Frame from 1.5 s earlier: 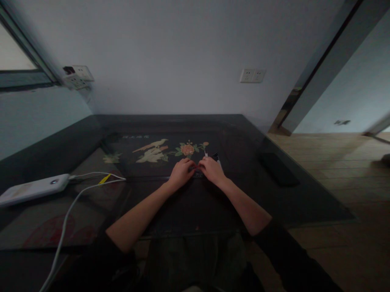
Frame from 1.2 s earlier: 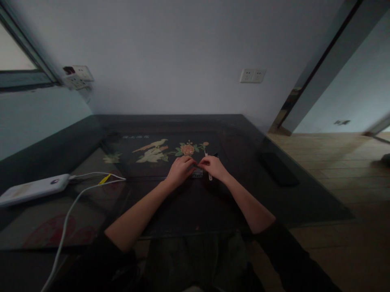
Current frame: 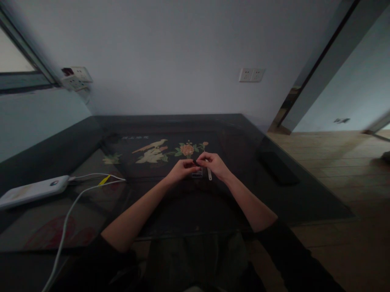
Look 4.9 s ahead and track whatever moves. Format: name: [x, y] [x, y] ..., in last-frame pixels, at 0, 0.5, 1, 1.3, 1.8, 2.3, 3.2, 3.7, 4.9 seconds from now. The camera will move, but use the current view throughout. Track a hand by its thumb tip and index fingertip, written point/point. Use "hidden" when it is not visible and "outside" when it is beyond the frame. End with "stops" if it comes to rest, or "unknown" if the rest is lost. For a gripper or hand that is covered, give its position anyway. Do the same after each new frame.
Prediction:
small clear plastic case: [197, 173] [197, 173] [197, 173] [197, 173] [197, 173] [197, 173] [197, 174] [197, 173] [234, 158]
left hand: [201, 168]/[199, 169] [194, 165]/[195, 166] [193, 165]/[195, 166] [193, 166]/[194, 167] [193, 169]/[196, 167] [194, 169]/[195, 168] [194, 170]/[196, 168] [193, 170]/[195, 168] [201, 172]/[204, 167]
right hand: [196, 161]/[198, 163] [197, 165]/[199, 167] [197, 166]/[199, 168] [198, 168]/[200, 169] [197, 170]/[200, 171] [197, 170]/[198, 171] [197, 170]/[200, 168] [197, 169]/[201, 168] [229, 162]/[230, 156]

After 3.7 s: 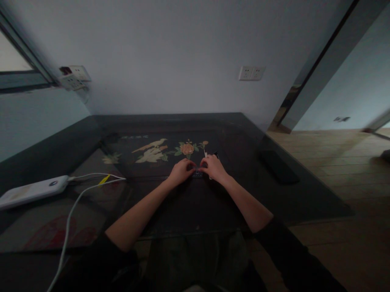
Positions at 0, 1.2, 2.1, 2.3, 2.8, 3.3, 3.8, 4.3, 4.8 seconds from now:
small clear plastic case: [197, 172] [234, 157] hidden hidden hidden hidden [230, 161] stops
left hand: [194, 170]/[195, 167] [201, 171]/[204, 166] [209, 179]/[213, 167] stops
right hand: [197, 169]/[201, 167] [229, 161]/[230, 155] [218, 162]/[222, 162] [216, 166]/[218, 163] [218, 165]/[218, 165] [223, 158]/[225, 158] [226, 166]/[226, 158] stops

